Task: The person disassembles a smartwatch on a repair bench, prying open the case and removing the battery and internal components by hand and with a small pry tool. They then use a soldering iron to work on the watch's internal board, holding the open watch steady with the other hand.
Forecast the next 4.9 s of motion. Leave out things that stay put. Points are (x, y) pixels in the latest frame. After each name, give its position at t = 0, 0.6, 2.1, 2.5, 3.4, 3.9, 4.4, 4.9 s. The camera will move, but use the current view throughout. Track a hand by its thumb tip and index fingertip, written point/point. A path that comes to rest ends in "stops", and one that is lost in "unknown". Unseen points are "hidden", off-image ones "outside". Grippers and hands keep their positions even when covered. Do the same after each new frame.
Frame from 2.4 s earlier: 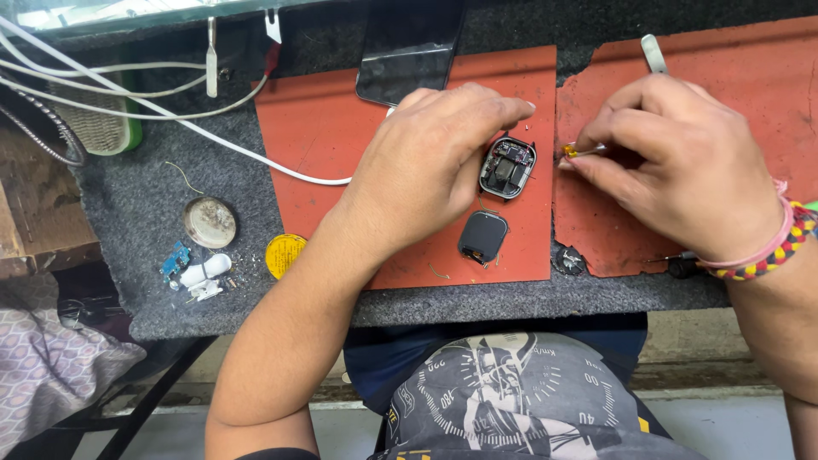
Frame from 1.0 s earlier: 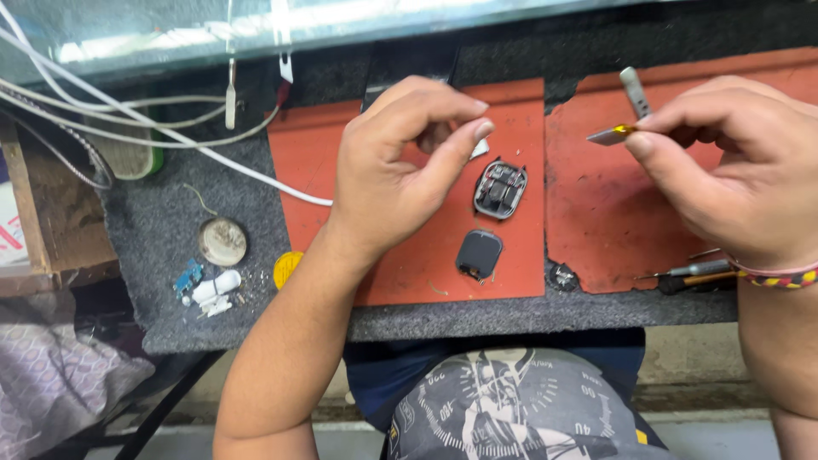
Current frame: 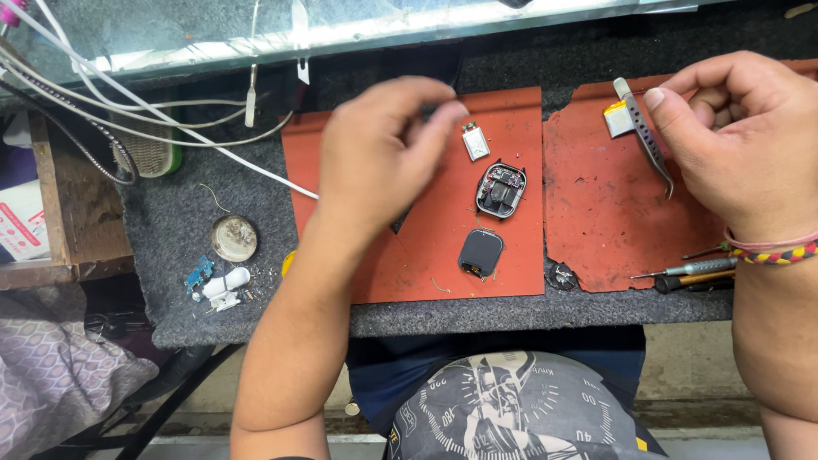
silver battery with wire leads: (476, 143) (466, 139) (538, 187) (479, 130) (482, 155) (474, 148) stops
left hand: (457, 117)/(444, 103) (480, 158)/(463, 134) (518, 196)/(536, 167) (474, 143)/(479, 120) (483, 161)/(486, 146) (473, 152)/(478, 140) (471, 154)/(475, 131) (474, 154)/(486, 127)
right hand: (652, 90)/(666, 88) (598, 149)/(608, 137) (561, 214)/(569, 164) (547, 203)/(552, 153) (500, 233)/(515, 128) (513, 223)/(531, 110) (503, 235)/(519, 134) (538, 191)/(537, 128)

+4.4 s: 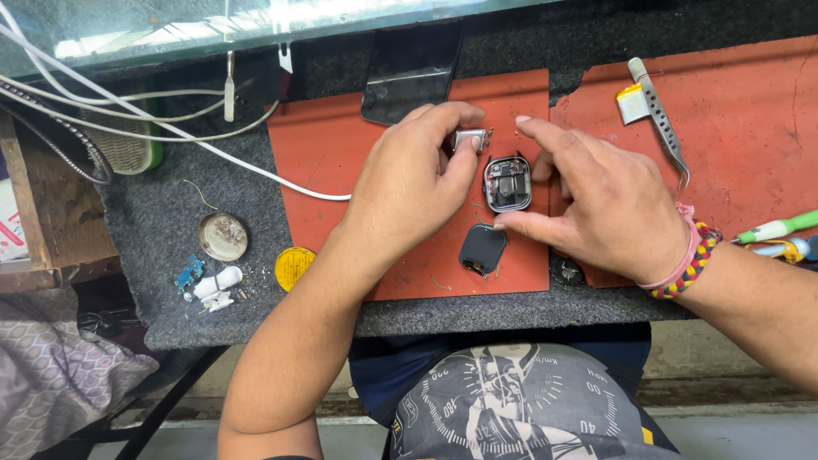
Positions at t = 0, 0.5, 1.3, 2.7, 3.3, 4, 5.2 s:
soldering iron: hidden hidden hidden hidden hidden (286, 383) outside
left hand: (471, 142)/(475, 116) (475, 142)/(487, 113) (495, 187)/(503, 145) unknown
right hand: (505, 227)/(523, 119) (542, 179)/(542, 113) (551, 192)/(521, 156) (549, 137)/(540, 123) (555, 135)/(552, 122) (554, 269)/(601, 282) outside/(798, 143)

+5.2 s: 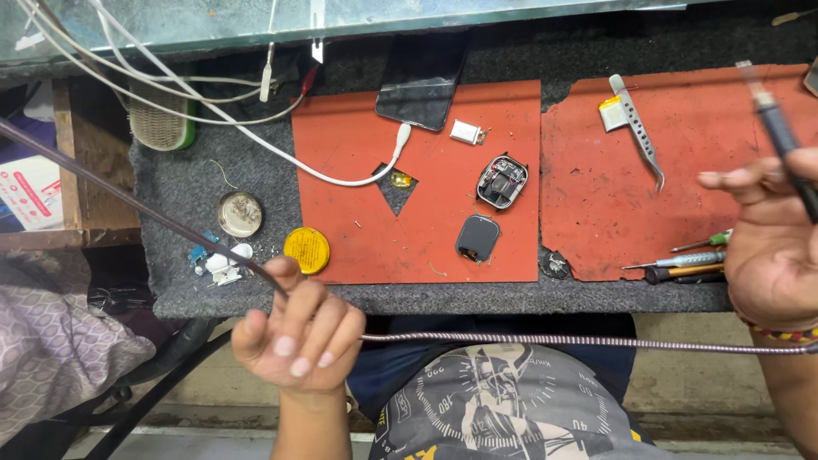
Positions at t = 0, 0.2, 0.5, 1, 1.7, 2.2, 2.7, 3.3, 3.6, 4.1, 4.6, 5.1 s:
open smartwatch case: (502, 181) (502, 181) (502, 181) (517, 188) (529, 161) (520, 179) (520, 191) (499, 169) (499, 164) (493, 148) (491, 150) (488, 144)
soldering iron: (785, 147) (699, 174) (724, 137) (744, 128) (720, 218) (682, 248) (671, 259) (637, 228) (611, 239) (659, 228) (615, 234) (665, 174)
left hand: (249, 322)/(280, 272) (360, 288)/(374, 212) (492, 211)/(472, 146) (515, 217)/(502, 179) (525, 168)/(545, 155) (533, 214)/(546, 173) (526, 204)/(549, 181) (509, 177)/(521, 147) (504, 171)/(518, 143) (501, 157)/(520, 131) (501, 152)/(520, 128) (497, 144)/(515, 121)
right hand: outside/(765, 163) (744, 202)/(711, 192) (718, 159)/(747, 146) (743, 161)/(758, 142) (680, 212)/(731, 206) (619, 250)/(642, 233) (608, 262)/(620, 245) (588, 193)/(599, 183) (576, 209)/(582, 196) (588, 187)/(609, 179) (582, 198)/(569, 186) (588, 162)/(604, 148)

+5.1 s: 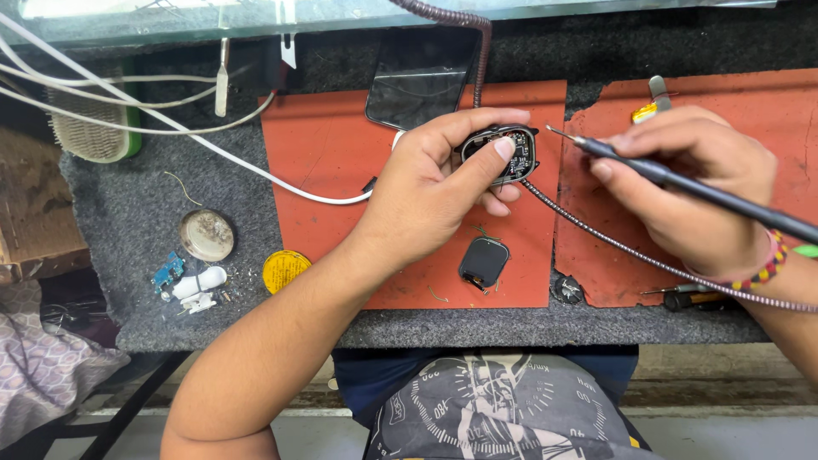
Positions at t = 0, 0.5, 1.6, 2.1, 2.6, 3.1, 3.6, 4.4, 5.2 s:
open smartwatch case: (498, 155) (503, 161) (535, 214) stops
soldering iron: (694, 187) (697, 189) (693, 261) (693, 260) (694, 260) (692, 258) (699, 262) (706, 263) (698, 269)
left hand: (507, 148)/(526, 117) (509, 150)/(532, 125) (540, 203)/(565, 186) (543, 202)/(566, 187) (542, 203)/(565, 188) (542, 205)/(566, 187) (541, 206)/(567, 183) (542, 225)/(569, 181) (539, 237)/(563, 177)
right hand: (606, 166)/(626, 152) (623, 182)/(635, 167) (615, 257)/(637, 252) (617, 262)/(635, 253) (615, 256)/(640, 255) (613, 256)/(637, 251) (624, 262)/(646, 255) (626, 259)/(655, 252) (617, 262)/(646, 253)

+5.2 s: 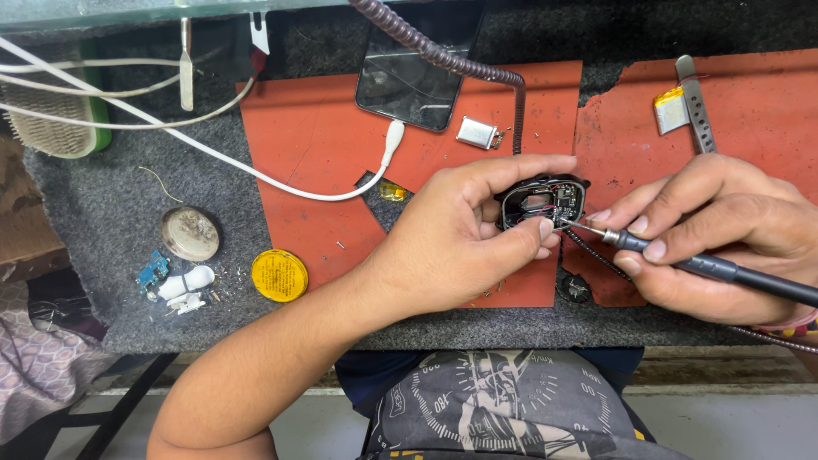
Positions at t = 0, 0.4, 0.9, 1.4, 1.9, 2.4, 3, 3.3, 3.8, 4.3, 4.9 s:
open smartwatch case: (543, 204) (543, 203) (544, 204) (544, 203) (544, 203) (544, 202) (546, 203) (545, 203) (546, 203) (542, 200) (516, 183)
soldering iron: (716, 268) (711, 268) (709, 265) (711, 265) (710, 265) (713, 266) (710, 264) (709, 265) (713, 266) (720, 260) (761, 193)
left hand: (545, 232)/(573, 166) (541, 226)/(570, 162) (541, 226)/(572, 165) (541, 226)/(572, 164) (540, 225)/(572, 165) (540, 223)/(572, 163) (538, 224)/(574, 165) (540, 225)/(573, 165) (540, 226)/(573, 166) (537, 224)/(567, 164) (510, 204)/(539, 114)
right hand: (627, 257)/(660, 250) (624, 260)/(652, 250) (621, 257)/(650, 245) (623, 259)/(653, 246) (622, 257)/(651, 245) (625, 257)/(654, 249) (621, 258)/(650, 246) (622, 257)/(653, 246) (624, 254)/(655, 246) (626, 250)/(665, 239) (698, 167)/(733, 160)

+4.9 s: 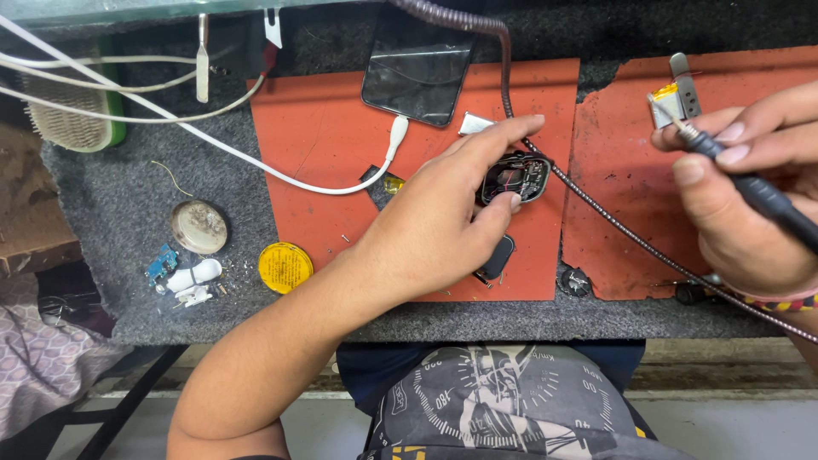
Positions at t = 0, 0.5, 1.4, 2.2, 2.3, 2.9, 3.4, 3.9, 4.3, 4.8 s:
open smartwatch case: (516, 179) (407, 192) (406, 162) (410, 177) (413, 177) (446, 194) (462, 155) (455, 180) (414, 161) (314, 121)
soldering iron: (757, 189) (785, 133) (774, 145) (756, 157) (758, 158) (761, 149) (772, 146) (768, 147) (768, 148) (778, 135)
left hand: (511, 200)/(539, 112) (386, 192)/(415, 134) (390, 173)/(387, 166) (397, 204)/(393, 133) (399, 197)/(400, 128) (431, 212)/(441, 178) (441, 170)/(443, 145) (451, 165)/(443, 156) (400, 140)/(396, 126) (316, 93)/(282, 66)
right hand: (695, 164)/(729, 157) (737, 133)/(761, 127) (716, 128)/(743, 121) (692, 136)/(727, 127) (693, 136)/(728, 128) (700, 129)/(725, 119) (708, 127)/(736, 118) (705, 128)/(732, 116) (706, 129)/(732, 117) (722, 128)/(747, 123)

